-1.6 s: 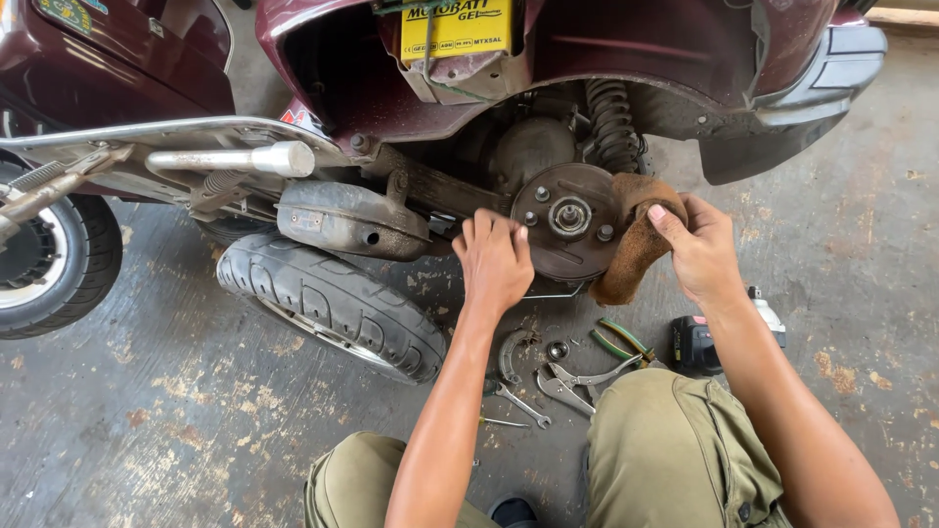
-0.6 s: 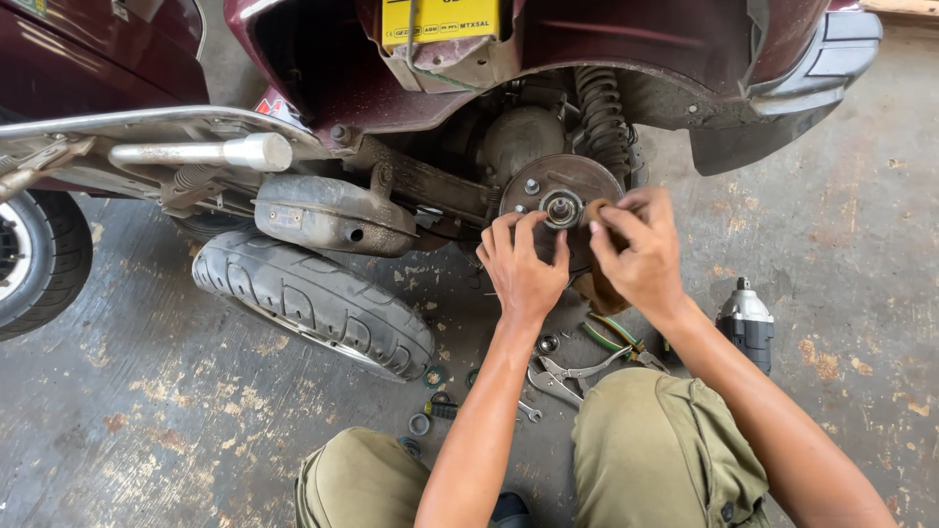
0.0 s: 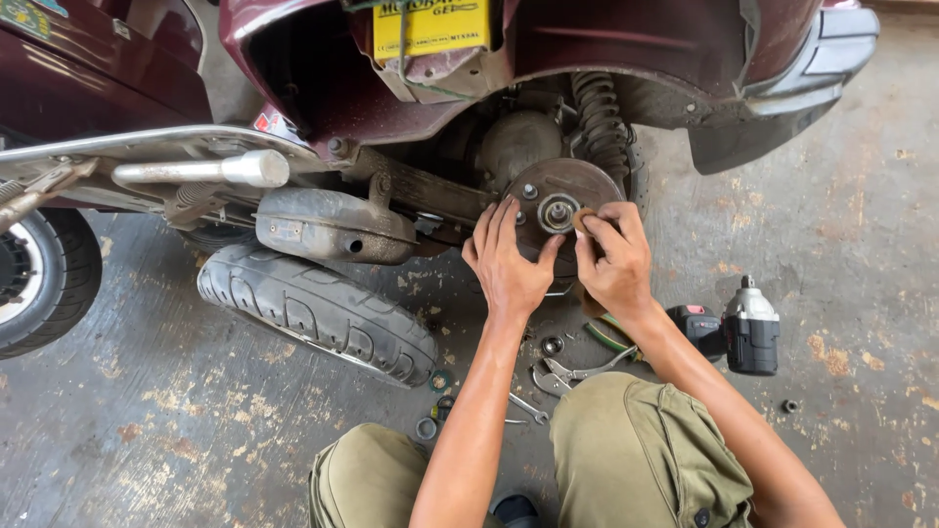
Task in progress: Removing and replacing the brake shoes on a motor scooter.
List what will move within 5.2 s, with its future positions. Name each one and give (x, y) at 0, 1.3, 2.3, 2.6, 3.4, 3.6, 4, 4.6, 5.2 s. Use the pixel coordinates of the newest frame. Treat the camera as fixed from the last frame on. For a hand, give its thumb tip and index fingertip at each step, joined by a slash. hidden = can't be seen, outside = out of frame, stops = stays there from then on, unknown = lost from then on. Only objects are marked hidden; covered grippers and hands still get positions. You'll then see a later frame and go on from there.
brown cloth rag: (590, 271) (603, 262) (601, 274) (598, 273) (618, 266) (622, 256) (620, 254) (600, 263) (573, 285)
left hand: (564, 241)/(518, 202) (573, 218)/(569, 223) (492, 272)/(490, 261) (493, 269)/(493, 259) (544, 263)/(532, 251) (546, 258)/(539, 244) (543, 260)/(543, 248) (502, 260)/(498, 248) (500, 262)/(501, 253)
right hand: (584, 233)/(583, 227) (618, 213)/(613, 214) (586, 205)/(581, 204) (584, 209)/(582, 206) (629, 219)/(619, 216) (637, 194)/(628, 188) (634, 200)/(611, 194) (627, 253)/(609, 235) (592, 288)/(593, 237)

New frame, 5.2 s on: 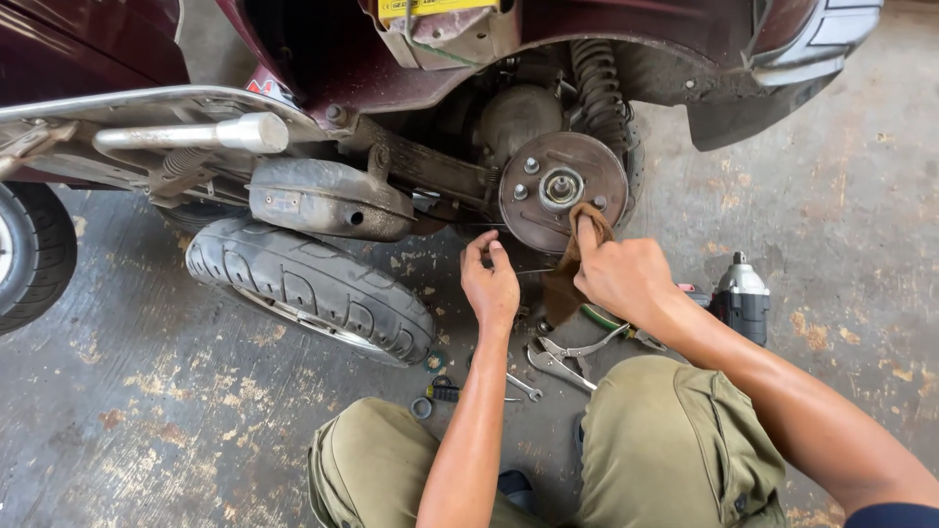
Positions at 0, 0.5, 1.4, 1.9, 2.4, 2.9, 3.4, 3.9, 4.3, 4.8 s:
brown cloth rag: (569, 271) (603, 283) (642, 272) (581, 278) (570, 290) (556, 299) (571, 263) (556, 251) stops
left hand: (496, 249)/(497, 240) (597, 284)/(578, 247) (632, 271)/(625, 263) (582, 276)/(570, 282) (567, 295)/(559, 296) (544, 280)/(545, 277) (547, 243)/(539, 232) (559, 243)/(556, 233) stops
right hand: (588, 275)/(589, 224) (628, 284)/(592, 273) (664, 246)/(647, 243) (613, 257)/(590, 199) (597, 284)/(589, 225) (581, 301)/(561, 261) (602, 247)/(583, 231) (557, 207)/(558, 207) stops

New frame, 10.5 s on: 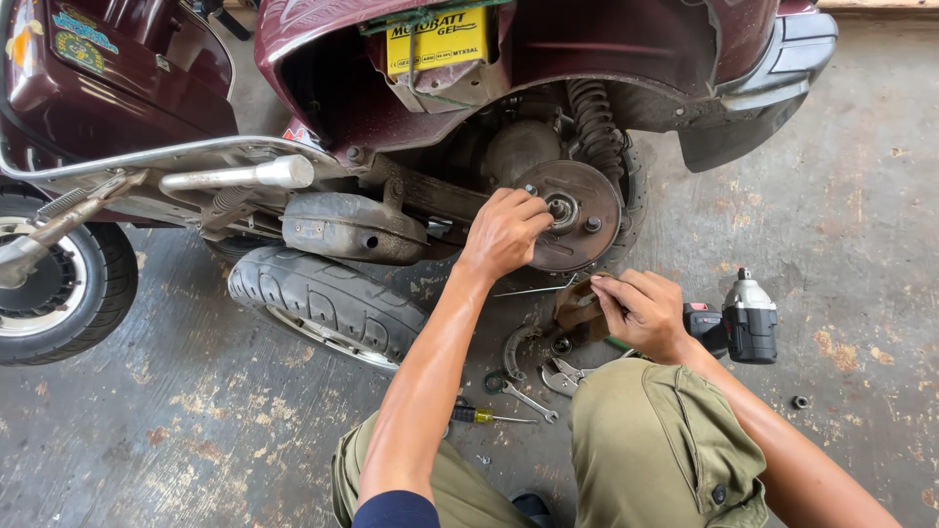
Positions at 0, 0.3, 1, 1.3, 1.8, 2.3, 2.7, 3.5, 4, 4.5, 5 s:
brown cloth rag: (578, 305) (579, 307) (581, 309) (594, 306) (589, 297) (639, 266) (628, 282) (589, 299) stops
left hand: (556, 222)/(544, 223) (556, 221)/(551, 220) (556, 332)/(544, 327) (538, 343)/(534, 326) (538, 283)/(535, 276) (534, 266)/(532, 257) (538, 231)/(526, 225) (542, 222)/(533, 227) (510, 272)/(506, 282) (550, 229)/(534, 228) (548, 223)/(535, 221)
right hand: (597, 283)/(594, 282) (597, 281)/(593, 281) (590, 262)/(584, 256) (560, 235)/(557, 233) (572, 223)/(574, 219) (669, 195)/(680, 183) (596, 212)/(589, 199) (592, 222)/(585, 215) stops

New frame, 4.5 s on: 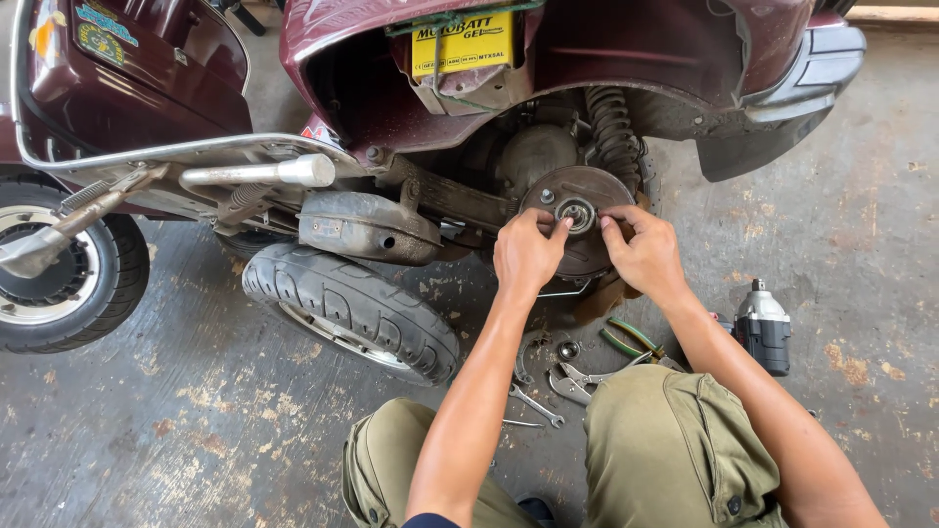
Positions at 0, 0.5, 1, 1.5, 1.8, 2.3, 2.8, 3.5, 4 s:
brown cloth rag: (602, 298) (605, 297) (609, 299) (608, 300) (610, 299) (609, 302) (608, 301) (609, 300) (621, 333)
left hand: (565, 228)/(548, 227) (562, 223)/(549, 220) (543, 218)/(530, 222) (561, 230)/(561, 218) (556, 233)/(555, 213) (553, 223)/(560, 210) (551, 223)/(558, 215) (551, 212)/(556, 210) (533, 301)/(521, 306)
right hand: (607, 224)/(601, 217) (607, 224)/(603, 219) (607, 226)/(602, 220) (609, 228)/(603, 220) (607, 228)/(602, 220) (605, 229)/(602, 222) (605, 231)/(602, 224) (608, 230)/(605, 221) (636, 296)/(623, 288)

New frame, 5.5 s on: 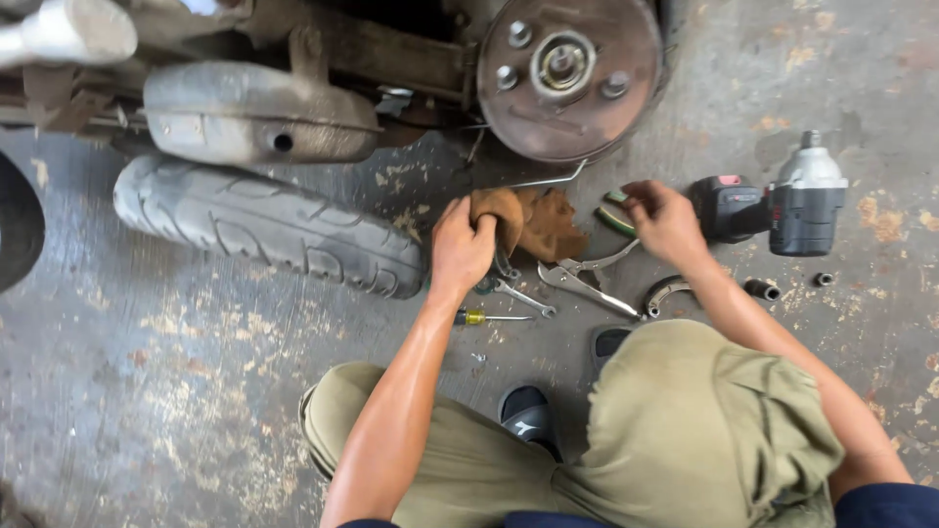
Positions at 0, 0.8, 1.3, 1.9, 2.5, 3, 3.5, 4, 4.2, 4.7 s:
brown cloth rag: (531, 223) (610, 223) (585, 111) (595, 150) (659, 127) (652, 87) (652, 74) (651, 64) (659, 53) (663, 46)
left hand: (491, 219)/(486, 218) (569, 232)/(567, 212) (467, 137)/(486, 143) (479, 130)/(484, 126) (522, 101)/(476, 56) (525, 98)/(483, 62) (525, 104)/(482, 68) (530, 98)/(485, 60) stops
right hand: (626, 208)/(621, 195) (627, 221)/(617, 187) (550, 142)/(535, 96) (605, 171)/(617, 144) (622, 20)/(635, 3) (590, 6)/(595, 10) (583, 0)/(584, 7) outside (574, 2)/(587, 5) (577, 3)/outside

